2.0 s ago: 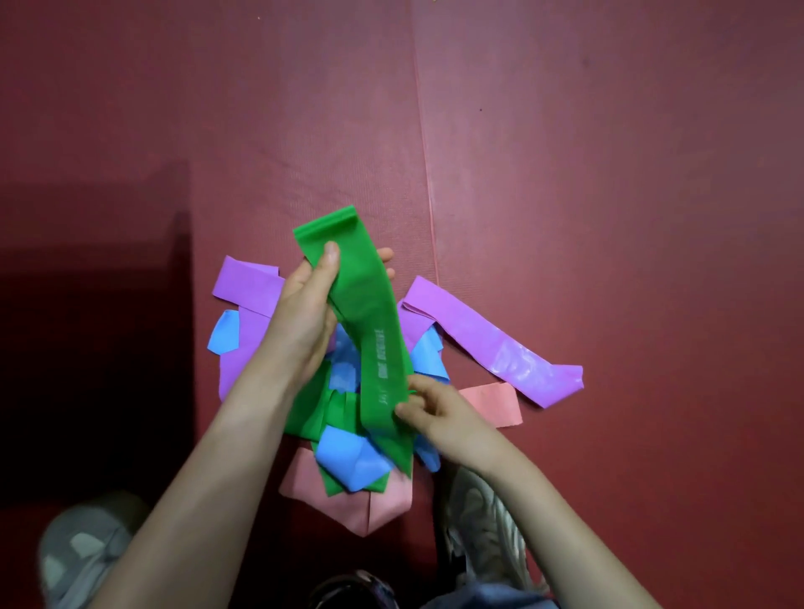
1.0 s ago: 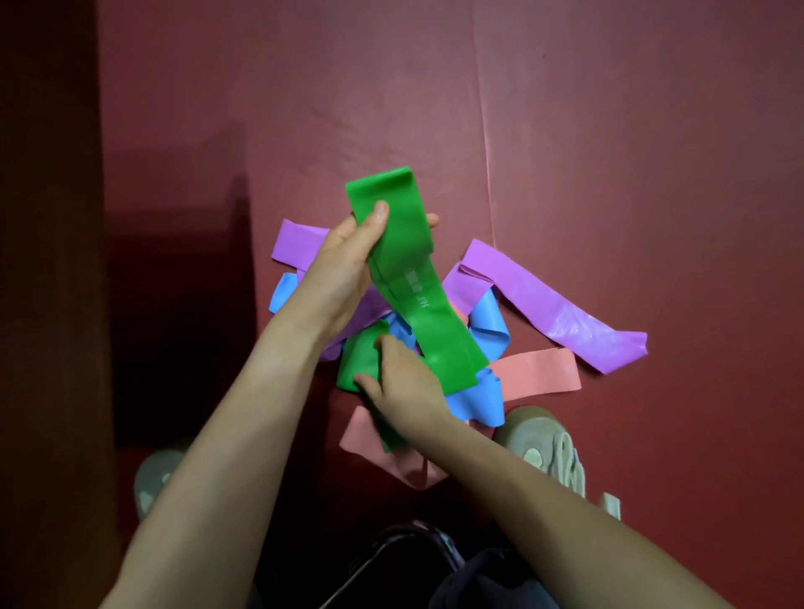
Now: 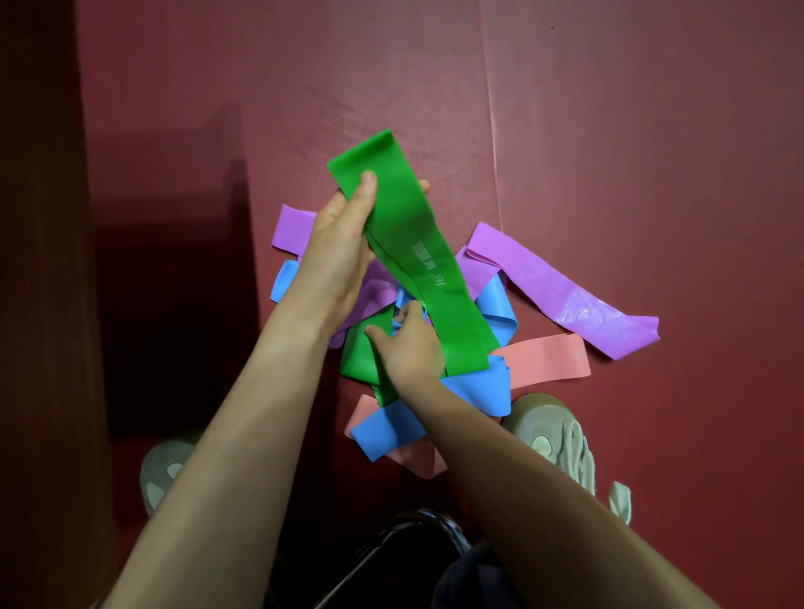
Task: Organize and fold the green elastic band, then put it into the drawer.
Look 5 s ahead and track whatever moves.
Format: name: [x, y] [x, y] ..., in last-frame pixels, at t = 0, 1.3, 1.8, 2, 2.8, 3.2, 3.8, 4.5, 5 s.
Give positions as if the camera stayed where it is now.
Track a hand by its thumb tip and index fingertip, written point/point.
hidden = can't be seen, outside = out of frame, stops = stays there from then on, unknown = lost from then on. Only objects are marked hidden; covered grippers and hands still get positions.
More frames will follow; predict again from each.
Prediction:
green elastic band stack: [417, 254] [425, 182] [461, 301] [441, 272] [456, 225] [467, 185] [449, 211] [428, 201] [427, 142]
green elastic band: [364, 349] [435, 290] [431, 289] [431, 294] hidden hidden hidden hidden hidden
green elastic band: [419, 365] [419, 365] [419, 365] [419, 365] [419, 365] [419, 365] [413, 363] [459, 277] [456, 253]
left hand: [374, 173]/[411, 176] [439, 200]/[458, 199] [405, 181]/[475, 199] [433, 196]/[467, 198] [431, 72]/[484, 89] [460, 81]/[508, 99] [428, 142]/[470, 152] [406, 151]/[448, 161] [419, 160]/[475, 165]
right hand: [369, 320]/[393, 317] [458, 207]/[443, 190] [447, 193]/[465, 158] [442, 191]/[463, 159] [454, 323]/[454, 313] [492, 267]/[497, 249] [408, 340]/[416, 309] [461, 243]/[459, 236] [445, 159]/[467, 136]

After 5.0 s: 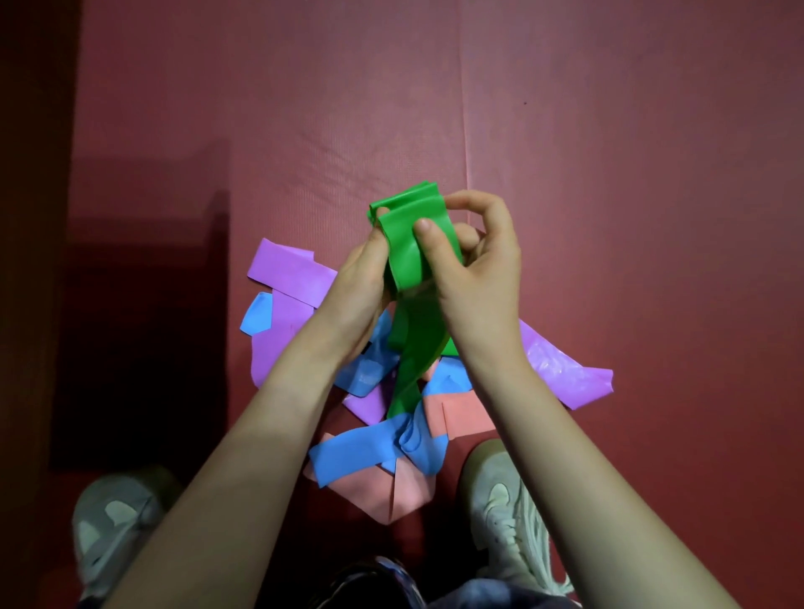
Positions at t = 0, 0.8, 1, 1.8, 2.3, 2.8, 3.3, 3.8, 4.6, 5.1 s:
green elastic band stack: [404, 201] [427, 278] [449, 234] hidden hidden hidden hidden hidden outside hidden
left hand: [396, 216]/[447, 225] [427, 201]/[457, 218] [465, 134]/[506, 144] unknown
right hand: [419, 220]/[439, 204] [435, 229]/[461, 209] [456, 253]/[478, 214] [782, 293]/[754, 189] outside unknown

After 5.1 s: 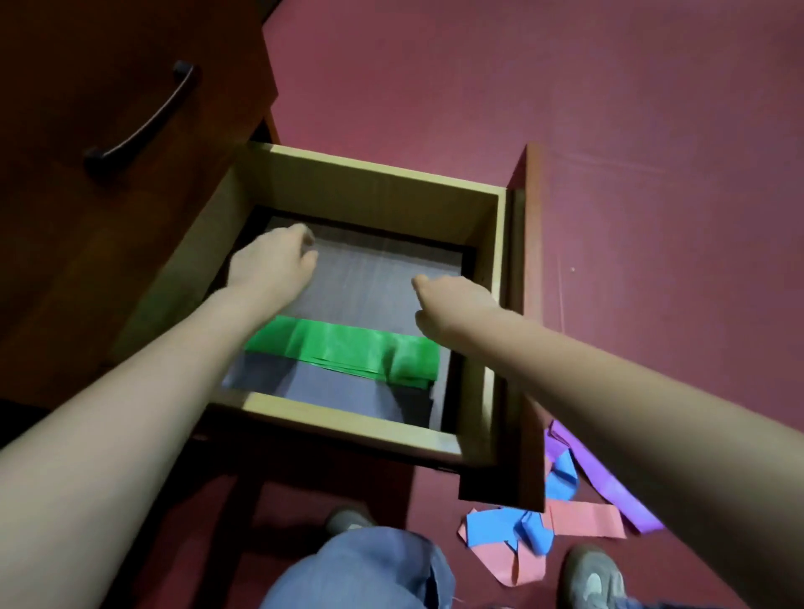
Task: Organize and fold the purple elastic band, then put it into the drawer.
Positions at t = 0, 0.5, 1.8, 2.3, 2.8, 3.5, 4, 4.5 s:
purple elastic band stack: [605, 483] [605, 483] [613, 482] [561, 425] [543, 415] [500, 468] [496, 467] [506, 453]
purple elastic band: [517, 485] [517, 485] [517, 485] [517, 485] [517, 485] [544, 449] [544, 445] [538, 428]
left hand: [312, 246]/[305, 234] [729, 332]/[731, 298] [525, 409]/[536, 410] [565, 413]/[578, 417] [549, 391]/[568, 399] [510, 437]/[521, 430] [510, 434]/[512, 428] [510, 417]/[520, 409]
right hand: [424, 303]/[423, 288] [713, 397]/[692, 392] [562, 429]/[569, 432] [562, 404]/[571, 406] [550, 432]/[539, 445] [561, 442]/[566, 449] [563, 431]/[567, 434] [558, 429]/[566, 428]

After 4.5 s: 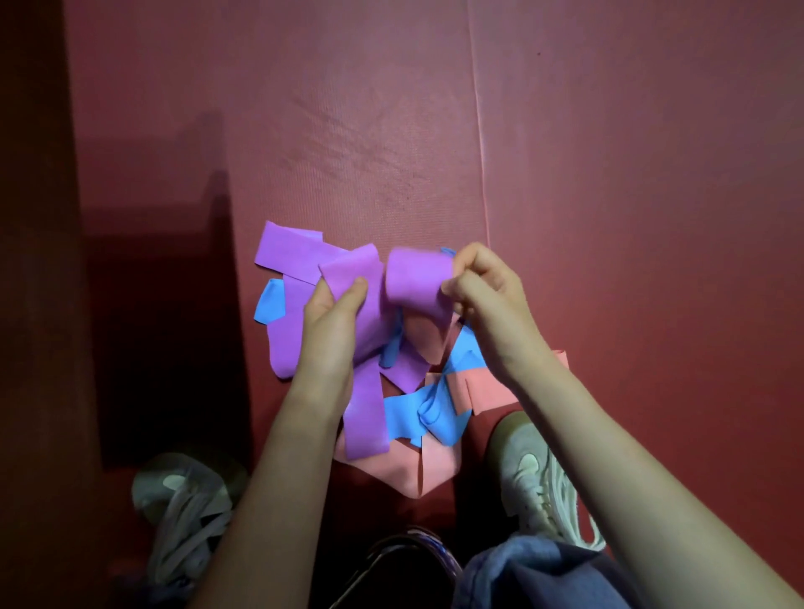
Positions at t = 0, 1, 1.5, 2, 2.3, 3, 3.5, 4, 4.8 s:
purple elastic band stack: [366, 345] [366, 389] [370, 363] [355, 342] [369, 291] [368, 278] [364, 287] [385, 350] [395, 356]
purple elastic band: [418, 286] [405, 312] [389, 290] [376, 272] hidden hidden hidden hidden hidden
pink elastic band: [427, 337] [427, 337] [427, 337] [412, 359] [416, 406] [388, 383] [457, 379] [431, 380] [431, 380]
left hand: [362, 280]/[375, 261] [352, 258]/[402, 269] [374, 251]/[403, 244] [332, 209]/[375, 200] [331, 219]/[367, 206] [345, 203]/[387, 197] [337, 224]/[378, 219] [382, 319]/[408, 313] [414, 317]/[427, 320]
right hand: [444, 289]/[458, 286] [402, 285]/[407, 271] [405, 273]/[426, 269] [409, 329]/[394, 331] [418, 372]/[422, 383] [397, 386]/[401, 369] [523, 365]/[514, 340] [375, 270]/[370, 256] [354, 297]/[348, 296]

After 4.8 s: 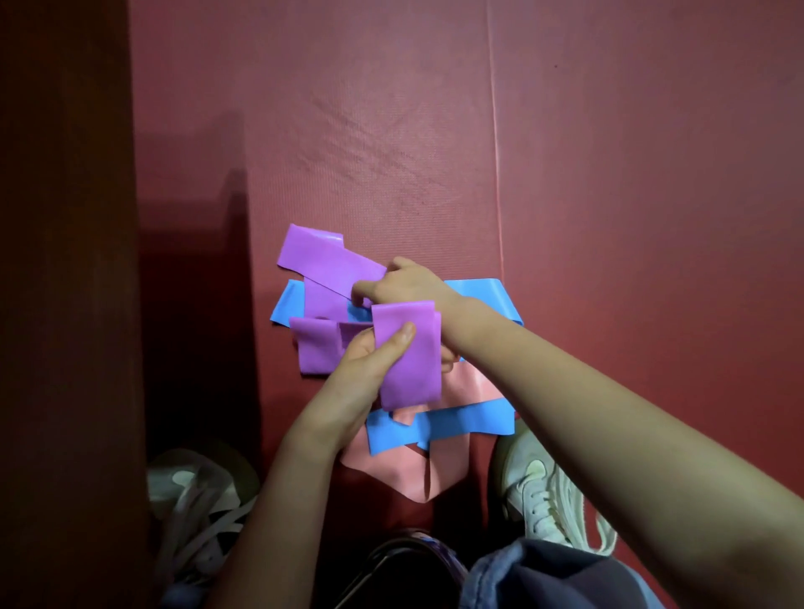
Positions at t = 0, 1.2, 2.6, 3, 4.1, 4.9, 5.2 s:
purple elastic band stack: [410, 362] [392, 321] [406, 300] [412, 259] [415, 250] [426, 351] [432, 372]
purple elastic band: [339, 266] [437, 281] [408, 282] hidden hidden hidden hidden
left hand: [433, 323]/[444, 327] [382, 264]/[416, 261] [387, 252]/[421, 257] [379, 191]/[439, 189] [375, 163]/[438, 159] [407, 283]/[431, 283] unknown
right hand: [368, 301]/[361, 299] [416, 278]/[419, 262] [383, 294]/[420, 270] [449, 293]/[438, 296] [425, 323]/[413, 308] [462, 282]/[439, 264] [323, 297]/[316, 286]

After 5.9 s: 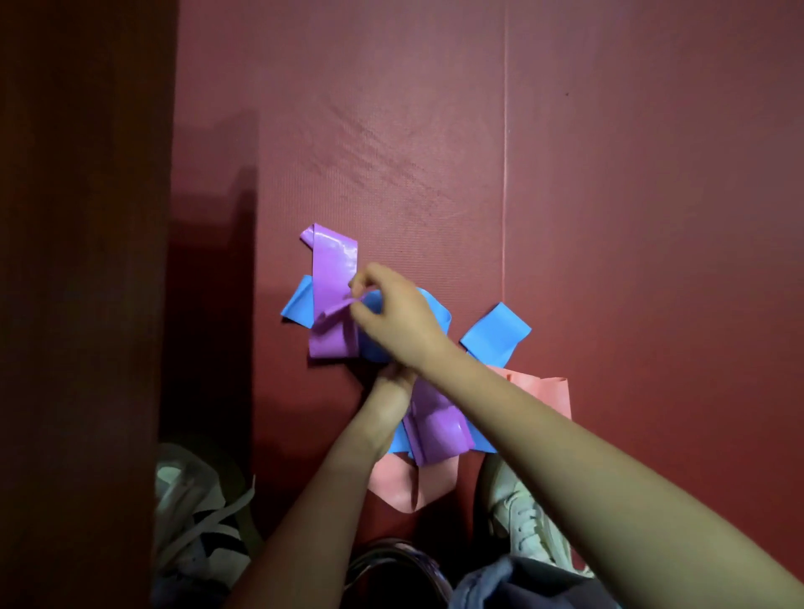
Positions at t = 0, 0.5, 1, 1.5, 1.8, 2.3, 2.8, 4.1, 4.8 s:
purple elastic band stack: [437, 414] [432, 374] [434, 384] [428, 365] [430, 354] [542, 298] hidden hidden hidden
purple elastic band: [333, 301] [491, 269] [451, 325] [420, 314] hidden hidden hidden hidden hidden
left hand: [410, 364]/[412, 356] [415, 310]/[436, 309] [432, 291]/[454, 286] [415, 285]/[443, 279] [417, 270]/[448, 264] [533, 216]/[589, 211] unknown
right hand: [357, 304]/[347, 299] [528, 192]/[528, 177] [452, 277]/[471, 255] [424, 274]/[436, 248] [432, 257]/[448, 232] [626, 283]/[666, 171] unknown

